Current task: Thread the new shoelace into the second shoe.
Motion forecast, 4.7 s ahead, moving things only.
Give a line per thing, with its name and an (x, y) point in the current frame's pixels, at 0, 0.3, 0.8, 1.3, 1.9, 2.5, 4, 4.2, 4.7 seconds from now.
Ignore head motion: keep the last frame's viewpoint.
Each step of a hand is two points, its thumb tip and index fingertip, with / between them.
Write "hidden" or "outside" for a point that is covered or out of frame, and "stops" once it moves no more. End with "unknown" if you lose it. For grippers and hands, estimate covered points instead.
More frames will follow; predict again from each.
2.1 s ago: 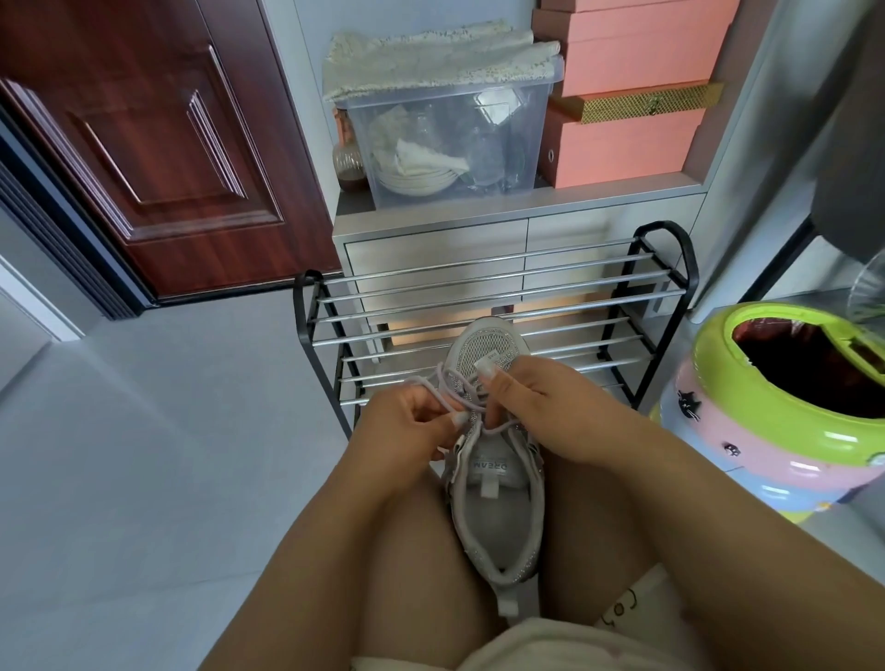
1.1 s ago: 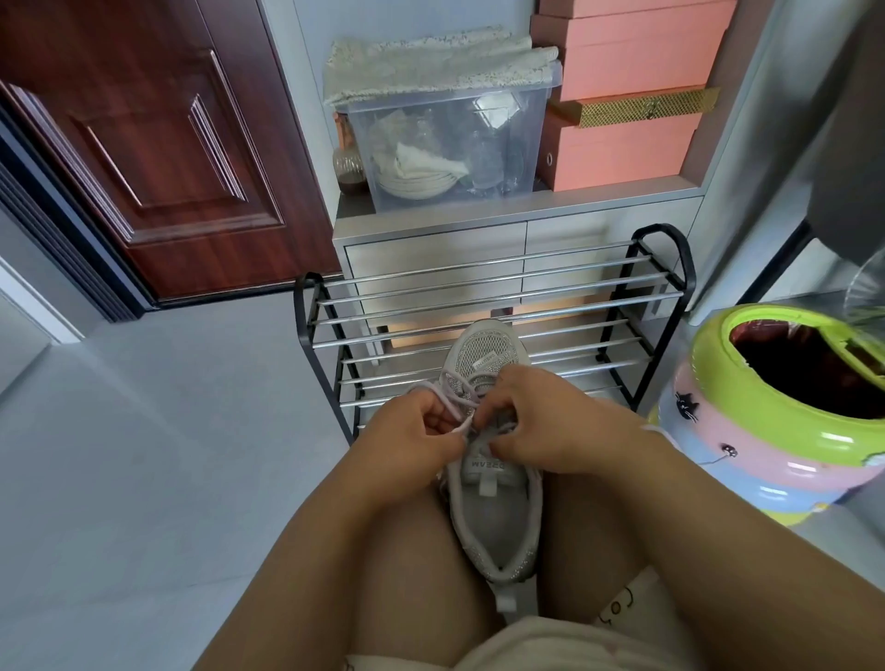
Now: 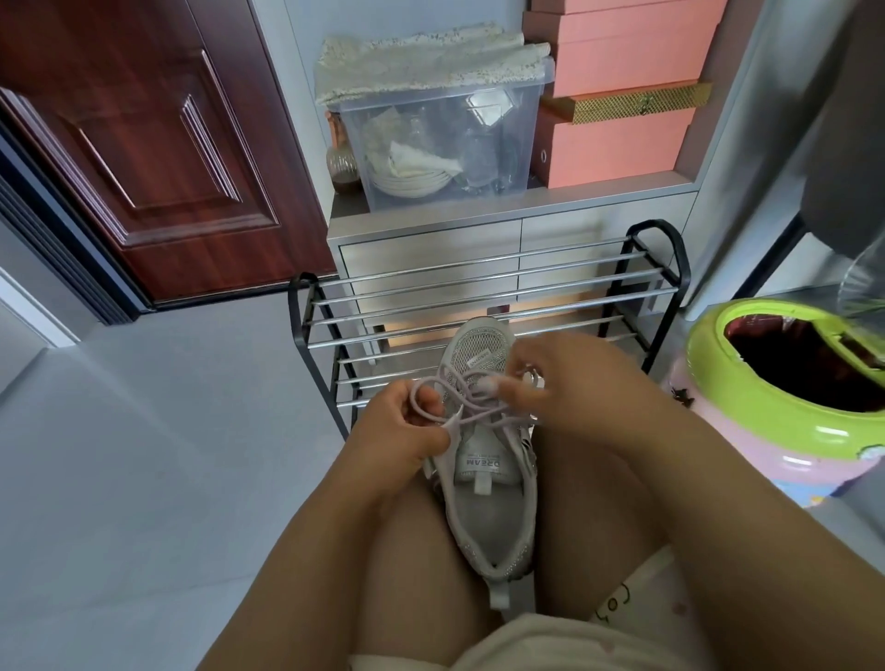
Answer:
light grey mesh sneaker: (485, 457) (483, 457) (483, 463) (486, 457) (490, 460) (490, 460) (510, 458) (512, 458) (514, 466)
pale pink shoelace: (467, 396) (481, 399) (469, 396) (486, 399) (519, 377) (485, 385) (494, 384) stops
left hand: (444, 445)/(442, 412) (436, 445)/(442, 397) (440, 437)/(450, 396) (433, 439)/(460, 408) (519, 383)/(525, 343) (427, 320)/(436, 327) (504, 439)/(523, 435) (509, 440)/(528, 433) (492, 425)/(519, 418)
right hand: (480, 383)/(514, 389) (518, 339)/(548, 366) (473, 439)/(502, 464) (531, 415)/(554, 420) (532, 331)/(542, 371) (567, 360)/(574, 388) (523, 408)/(524, 389) (520, 417)/(519, 400) (488, 421)/(512, 407)

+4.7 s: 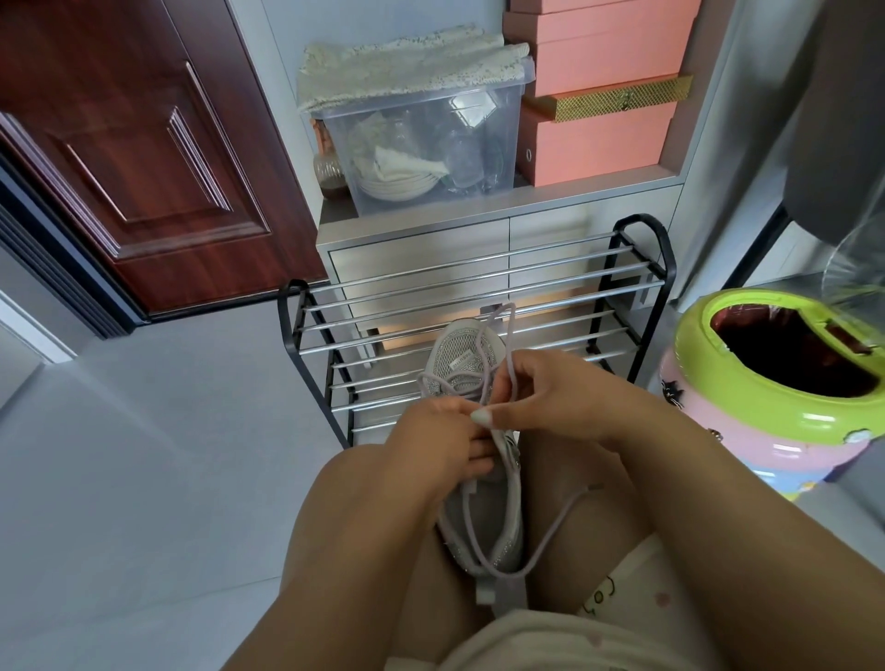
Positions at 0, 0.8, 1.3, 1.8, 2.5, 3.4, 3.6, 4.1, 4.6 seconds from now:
light grey mesh sneaker: (495, 463) (493, 462) (497, 461) (495, 461) (477, 458) (470, 461) (470, 465) (467, 474) (467, 474)
pale pink shoelace: (478, 378) (480, 381) (481, 381) (480, 381) (456, 403) (448, 410) (445, 402) (436, 416) (434, 400)
left hand: (476, 424)/(501, 417) (493, 414)/(499, 420) (492, 417)/(491, 434) (497, 419)/(492, 441) (334, 320)/(338, 340) (273, 272)/(290, 297) (265, 295)/(257, 283) (352, 367)/(371, 379) (399, 394)/(403, 403)
right hand: (471, 420)/(495, 405) (520, 442)/(496, 401) (524, 442)/(498, 401) (526, 438)/(498, 398) (528, 440)/(507, 394) (485, 415)/(474, 384) (474, 418)/(461, 406) (464, 439)/(448, 424) (463, 454)/(444, 421)

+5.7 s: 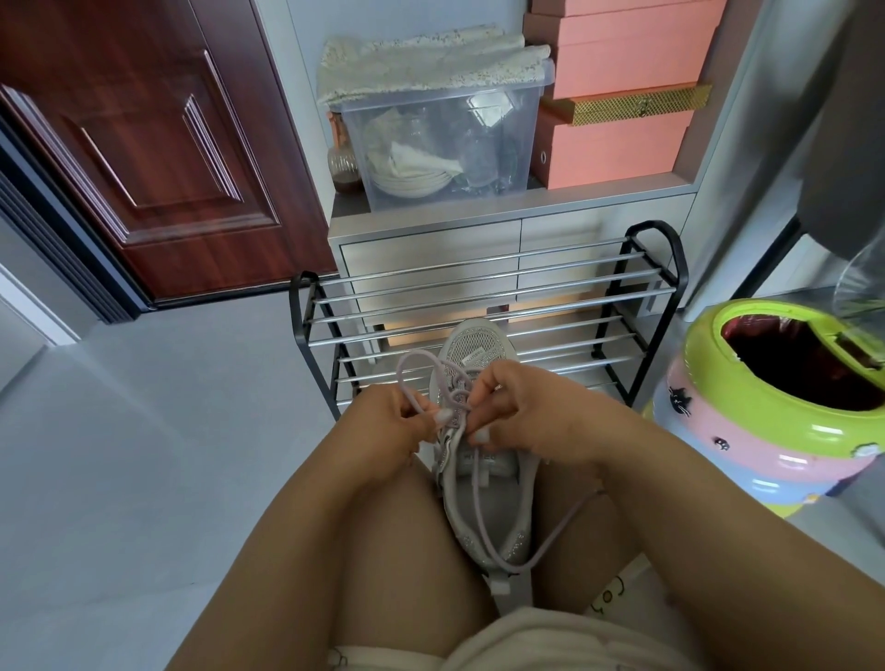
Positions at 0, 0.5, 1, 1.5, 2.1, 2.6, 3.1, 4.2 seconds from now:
light grey mesh sneaker: (485, 463) (486, 464) (487, 463) (488, 465) (491, 467) (487, 459) (487, 465) (483, 380)
pale pink shoelace: (448, 390) (448, 389) (448, 391) (449, 389) (454, 395) (458, 402) (456, 403) (469, 390)
left hand: (449, 406)/(441, 426) (453, 409)/(441, 427) (450, 415)/(455, 419) (459, 415)/(455, 431) (482, 463)/(472, 435) (448, 454)/(455, 430) (447, 451)/(452, 426) (447, 455)/(452, 423)
right hand: (479, 443)/(469, 410) (475, 446)/(467, 414) (468, 439)/(467, 411) (467, 444)/(467, 419) (487, 444)/(477, 413) (503, 437)/(480, 414) (450, 430)/(464, 422) (448, 459)/(440, 497)

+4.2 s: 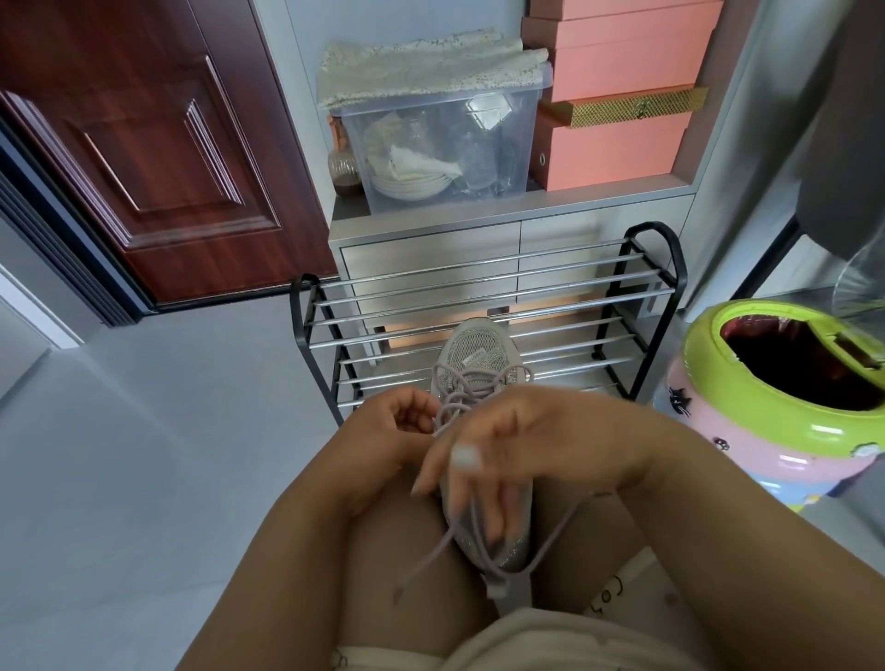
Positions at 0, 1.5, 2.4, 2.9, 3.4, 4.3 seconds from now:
light grey mesh sneaker: (481, 380) (488, 453) (503, 451) (503, 451) (504, 452) (488, 458)
pale pink shoelace: (466, 390) (484, 387) (489, 390) (486, 389) (485, 391) (486, 409)
left hand: (446, 455)/(451, 423) (428, 332)/(443, 338) (509, 441)/(525, 452) (509, 440)/(524, 443) (495, 433)/(517, 441) (459, 447)/(461, 456)
right hand: (445, 459)/(437, 496) (520, 400)/(521, 400) (528, 414)/(532, 400) (519, 414)/(523, 401) (511, 424)/(514, 410) (530, 451)/(505, 419)

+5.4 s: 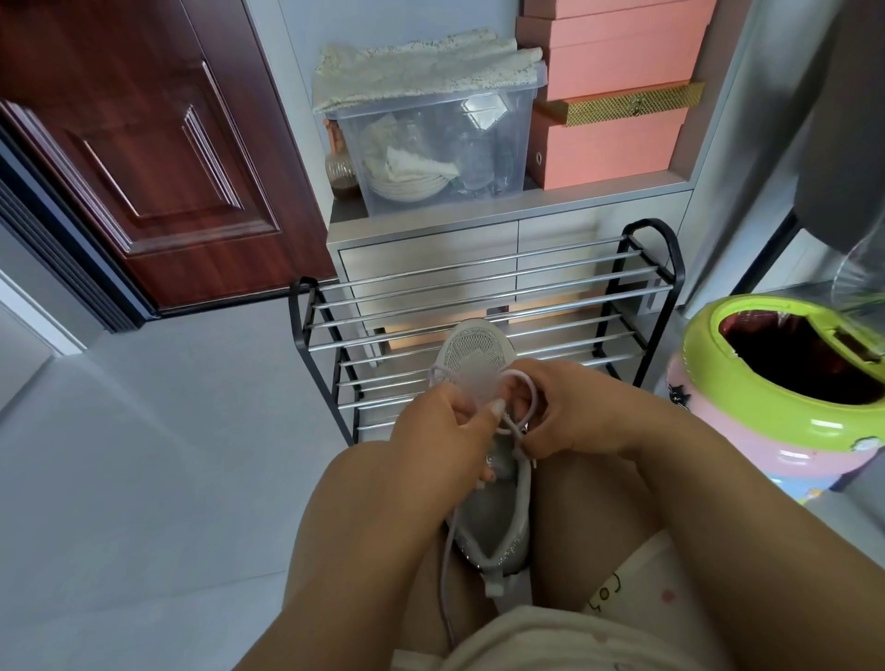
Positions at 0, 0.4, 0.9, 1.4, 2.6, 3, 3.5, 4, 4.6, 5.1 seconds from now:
light grey mesh sneaker: (495, 459) (482, 456) (481, 448) stops
pale pink shoelace: (506, 410) (477, 403) (476, 405) (479, 405) (476, 405) (475, 402) (478, 408) (476, 403) (476, 401) (473, 409)
left hand: (502, 395)/(491, 411) (435, 354)/(441, 384) (424, 371)/(431, 390) (465, 392)/(458, 400) (465, 356)/(464, 375) (443, 348)/(443, 373) (481, 370)/(460, 401) (464, 378)/(468, 404) (457, 373)/(462, 392) (463, 381)/(471, 390)
right hand: (521, 453)/(498, 406) (519, 448)/(502, 406) (516, 372)/(509, 391) (489, 379)/(508, 382) (480, 371)/(491, 389) (486, 377)/(495, 386) (488, 385)/(492, 392) (494, 385)/(497, 390) (496, 369)/(501, 379) (476, 396)/(480, 390)

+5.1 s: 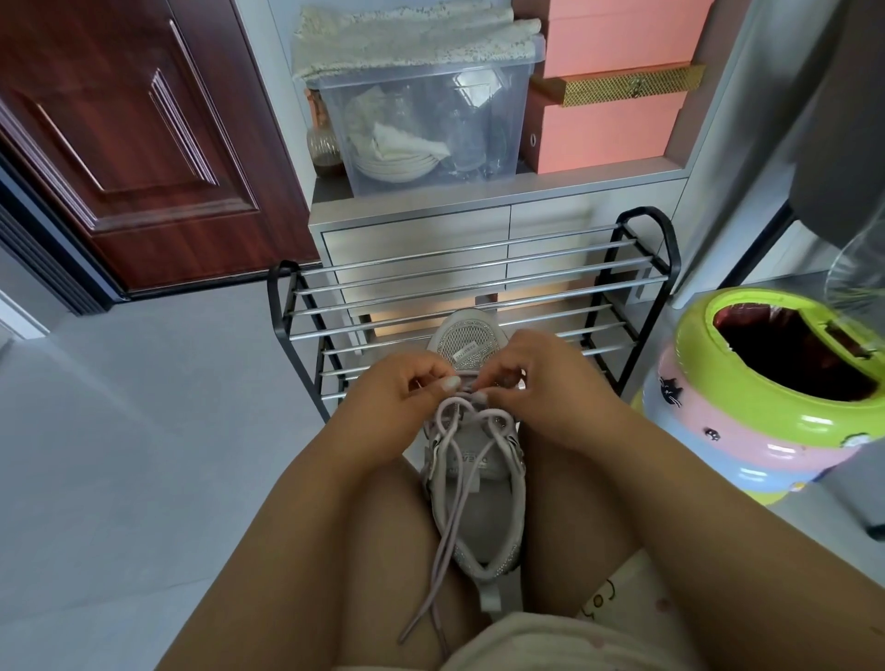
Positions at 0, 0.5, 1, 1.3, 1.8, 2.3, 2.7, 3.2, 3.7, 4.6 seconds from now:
left hand: (457, 378)/(465, 389) (458, 382)/(451, 402) (432, 359)/(439, 387) (459, 367)/(451, 402) (451, 345)/(449, 398) (432, 346)/(440, 383) (432, 346)/(444, 383) (426, 348)/(438, 386) (428, 350)/(440, 385) (416, 354)/(427, 385)
right hand: (470, 394)/(474, 387) (471, 398)/(478, 395) (469, 396)/(484, 396) (524, 322)/(510, 356) (508, 328)/(507, 366) (467, 402)/(483, 394) (471, 397)/(480, 386) (514, 360)/(517, 378) (488, 383)/(501, 384) (495, 357)/(497, 369)

